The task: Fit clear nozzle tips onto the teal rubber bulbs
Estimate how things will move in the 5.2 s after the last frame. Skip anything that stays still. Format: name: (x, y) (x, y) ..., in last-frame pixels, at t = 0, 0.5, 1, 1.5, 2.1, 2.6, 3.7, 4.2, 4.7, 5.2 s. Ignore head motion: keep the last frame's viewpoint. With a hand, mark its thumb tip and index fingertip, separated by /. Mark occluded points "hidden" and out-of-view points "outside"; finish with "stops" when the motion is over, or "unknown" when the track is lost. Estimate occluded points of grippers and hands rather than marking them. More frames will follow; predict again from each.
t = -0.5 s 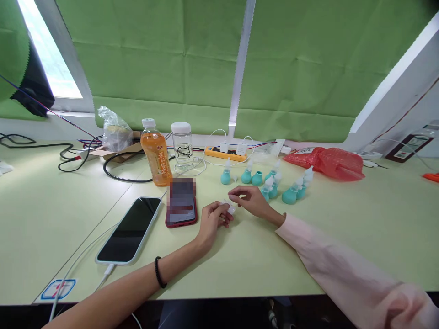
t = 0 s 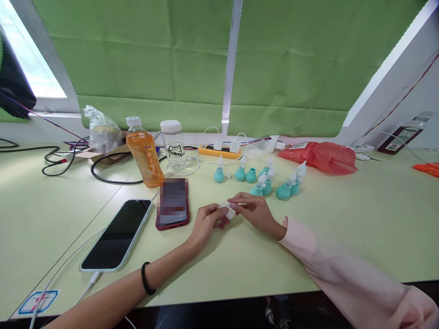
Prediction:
teal rubber bulb: (251, 176) (251, 176) (251, 176) (251, 176) (251, 176) (251, 177) (232, 215) (240, 214) (242, 216) (247, 224)
clear plastic nozzle base: (228, 210) (226, 208) (226, 210) (230, 209) (230, 210) (223, 207) (214, 198) (224, 208) (229, 210) (231, 215)
left hand: (228, 210)/(230, 216) (228, 207)/(230, 215) (227, 209)/(230, 217) (234, 210)/(238, 210) (233, 211)/(236, 214) (229, 207)/(225, 203) (216, 199)/(215, 196) (223, 206)/(222, 206) (232, 210)/(230, 211) (236, 215)/(234, 215)
right hand: (232, 207)/(226, 202) (231, 213)/(223, 202) (228, 218)/(222, 204) (235, 203)/(228, 201) (233, 204)/(227, 203) (249, 168)/(248, 166) (231, 215)/(229, 207) (234, 217)/(234, 210) (239, 218)/(238, 218) (239, 238)/(240, 234)

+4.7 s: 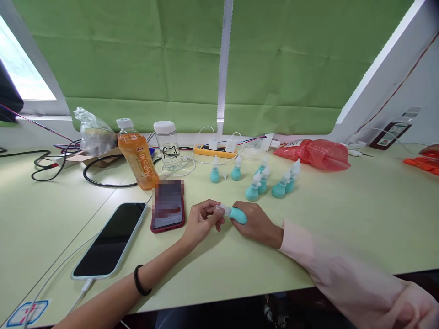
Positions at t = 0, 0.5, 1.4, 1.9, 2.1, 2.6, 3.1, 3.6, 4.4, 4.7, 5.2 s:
teal rubber bulb: (239, 216) (243, 224) (215, 226) (215, 226) (214, 224) (215, 220) (216, 223) (216, 224) hidden hidden (218, 226)
clear plastic nozzle base: (225, 210) (226, 215) (217, 208) (217, 207) (218, 208) (229, 211) (229, 215) (226, 216) (232, 224) (235, 226) (231, 220)
small clear nozzle tip: (225, 177) (225, 177) (225, 177) (230, 187) (233, 192) (240, 205) (237, 210) (232, 213) hidden hidden (235, 216)
left hand: (228, 210)/(226, 211) (231, 215)/(229, 215) (222, 206)/(221, 210) (222, 205)/(221, 210) (225, 207)/(223, 210) (231, 217)/(230, 212) (231, 219)/(230, 216) (229, 220)/(225, 216) (233, 226)/(230, 222) (233, 227)/(231, 222) (236, 223)/(236, 225)
right hand: (236, 218)/(234, 218) (236, 238)/(236, 234) (226, 188)/(224, 187) (229, 184)/(226, 186) (231, 192)/(230, 195) (240, 208)/(237, 207) (237, 216)/(232, 210) (232, 213)/(231, 218) (237, 223)/(246, 225) (235, 223)/(247, 224) (237, 218)/(242, 219)

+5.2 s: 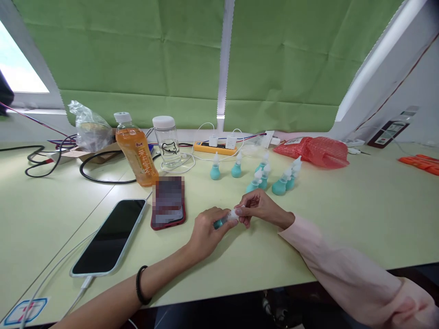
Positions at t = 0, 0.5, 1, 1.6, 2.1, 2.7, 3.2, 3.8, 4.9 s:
teal rubber bulb: (219, 223) (218, 223) (218, 220) (221, 236) (215, 179) (206, 180) stops
teal rubber bulb: hidden hidden hidden hidden hidden hidden (252, 190) (226, 217) (216, 216)
clear plastic nozzle base: (232, 217) (231, 217) (232, 211) (233, 213) (218, 167) (205, 170) stops
small clear nozzle tip: (236, 213) (236, 210) (235, 206) (236, 208) (220, 184) (205, 163) stops
translucent pointed nozzle tip: (259, 175) (259, 175) (259, 175) (259, 175) hidden hidden (258, 173) (245, 197) hidden
clear plastic nozzle base: (257, 180) (257, 180) (257, 180) (257, 180) hidden hidden (255, 180) (236, 206) (224, 201)
left hand: (237, 220)/(237, 222) (238, 221)/(241, 223) (237, 219)/(239, 218) (236, 218)/(241, 225) (236, 237)/(249, 230) (233, 227)/(241, 224) (230, 220)/(237, 218) (232, 219)/(233, 216) (225, 205)/(228, 207)
right hand: (239, 215)/(243, 216) (235, 216)/(244, 218) (233, 208)/(244, 215) (234, 205)/(239, 214) (217, 157)/(219, 166) (209, 163)/(213, 158) (256, 180)/(256, 173) (240, 203)/(246, 200) (235, 194)/(242, 196)

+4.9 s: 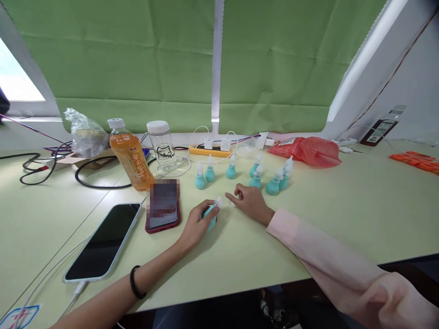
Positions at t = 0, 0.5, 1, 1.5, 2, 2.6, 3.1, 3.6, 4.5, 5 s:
teal rubber bulb: (211, 218) (211, 223) (210, 223) (210, 222) (209, 221) (205, 208) (221, 223) (225, 228) (207, 197) (207, 198)
teal rubber bulb: (255, 183) (255, 183) (255, 183) (255, 183) (255, 183) (255, 183) (255, 183) (255, 183) (255, 183) (245, 172)
clear plastic nozzle base: (218, 203) (218, 205) (218, 205) (219, 203) (216, 201) (213, 197) (237, 213) (242, 203) (233, 194) (233, 194)
left hand: (219, 207)/(222, 208) (219, 209)/(223, 206) (218, 208)/(221, 211) (219, 207)/(221, 208) (215, 204)/(217, 209) (216, 204)/(214, 202) (233, 223)/(231, 224) (234, 228)/(238, 224) (210, 210)/(214, 189) (215, 211)/(217, 190)
right hand: (229, 195)/(237, 197) (226, 210)/(222, 206) (228, 210)/(223, 211) (228, 206)/(225, 208) (230, 196)/(229, 202) (229, 201)/(229, 202) (225, 213)/(236, 219) (236, 189)/(247, 203) (242, 178)/(243, 170) (253, 176)/(244, 171)

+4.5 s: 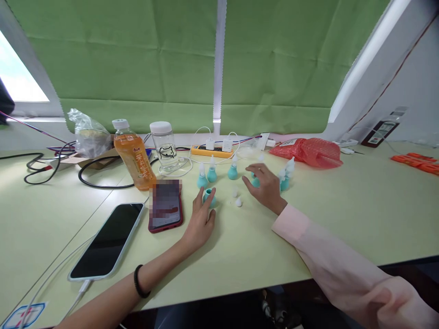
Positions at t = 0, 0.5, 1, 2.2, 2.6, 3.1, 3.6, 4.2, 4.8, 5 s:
teal rubber bulb: (256, 182) (248, 172) (222, 226) (218, 220) (219, 222) (220, 222) (219, 222) (219, 222) (217, 219) (216, 216)
translucent pointed nozzle tip: hidden hidden (251, 208) hidden hidden hidden (249, 196) stops
clear plastic nozzle base: hidden hidden (237, 215) (231, 213) (229, 215) hidden hidden hidden (228, 212) (227, 206)
left hand: (212, 210)/(216, 189) (218, 212)/(220, 191) (233, 228)/(233, 219) (226, 221)/(227, 216) (224, 222)/(226, 215) (222, 222)/(224, 215) (221, 222)/(222, 216) (222, 222)/(222, 219) (222, 219)/(221, 215) (223, 215)/(221, 208)
right hand: (244, 178)/(245, 171) (256, 176)/(247, 172) (238, 208)/(241, 203) (234, 213)/(230, 204) (234, 216)/(230, 218) (233, 216)/(231, 217) (233, 217)/(232, 220) (229, 219)/(227, 220) (235, 204)/(232, 204) (235, 201)/(230, 200)

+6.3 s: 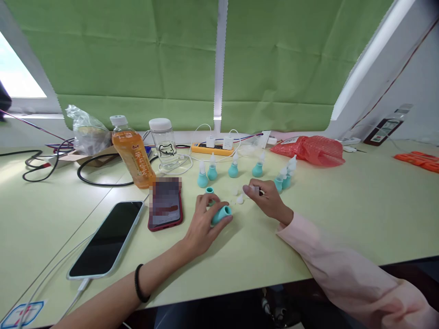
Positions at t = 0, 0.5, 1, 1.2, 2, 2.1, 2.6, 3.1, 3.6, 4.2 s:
teal rubber bulb: (221, 215) (213, 206) (212, 207) (211, 207) (211, 207) (211, 207) (211, 207) (198, 215) (189, 218) (189, 218)
teal rubber bulb: (277, 185) (277, 185) (277, 185) (277, 185) (276, 197) (269, 196) (240, 243) (223, 224) (226, 229) (224, 232)
clear plastic nozzle base: (252, 190) (233, 195) (236, 199) stops
translucent pointed nozzle tip: (283, 171) (283, 171) (283, 171) (283, 171) (265, 194) (263, 197) (249, 215) (244, 208) (247, 199) (248, 189)
left hand: (228, 217)/(230, 207) (217, 207)/(219, 196) (215, 209)/(218, 196) (213, 208)/(217, 197) (222, 218)/(226, 209) (229, 227)/(234, 219) (243, 245)/(237, 242) (227, 230)/(234, 221) (238, 233)/(237, 225) (234, 234)/(235, 227)
right hand: (242, 187)/(254, 198) (231, 200)/(232, 190) (230, 198)/(229, 192) (241, 184)/(241, 177) (266, 166)/(272, 179) (268, 168)/(276, 183) (243, 187)/(253, 202) (232, 206)/(243, 212) (239, 184)/(254, 204) (248, 179)/(249, 188)

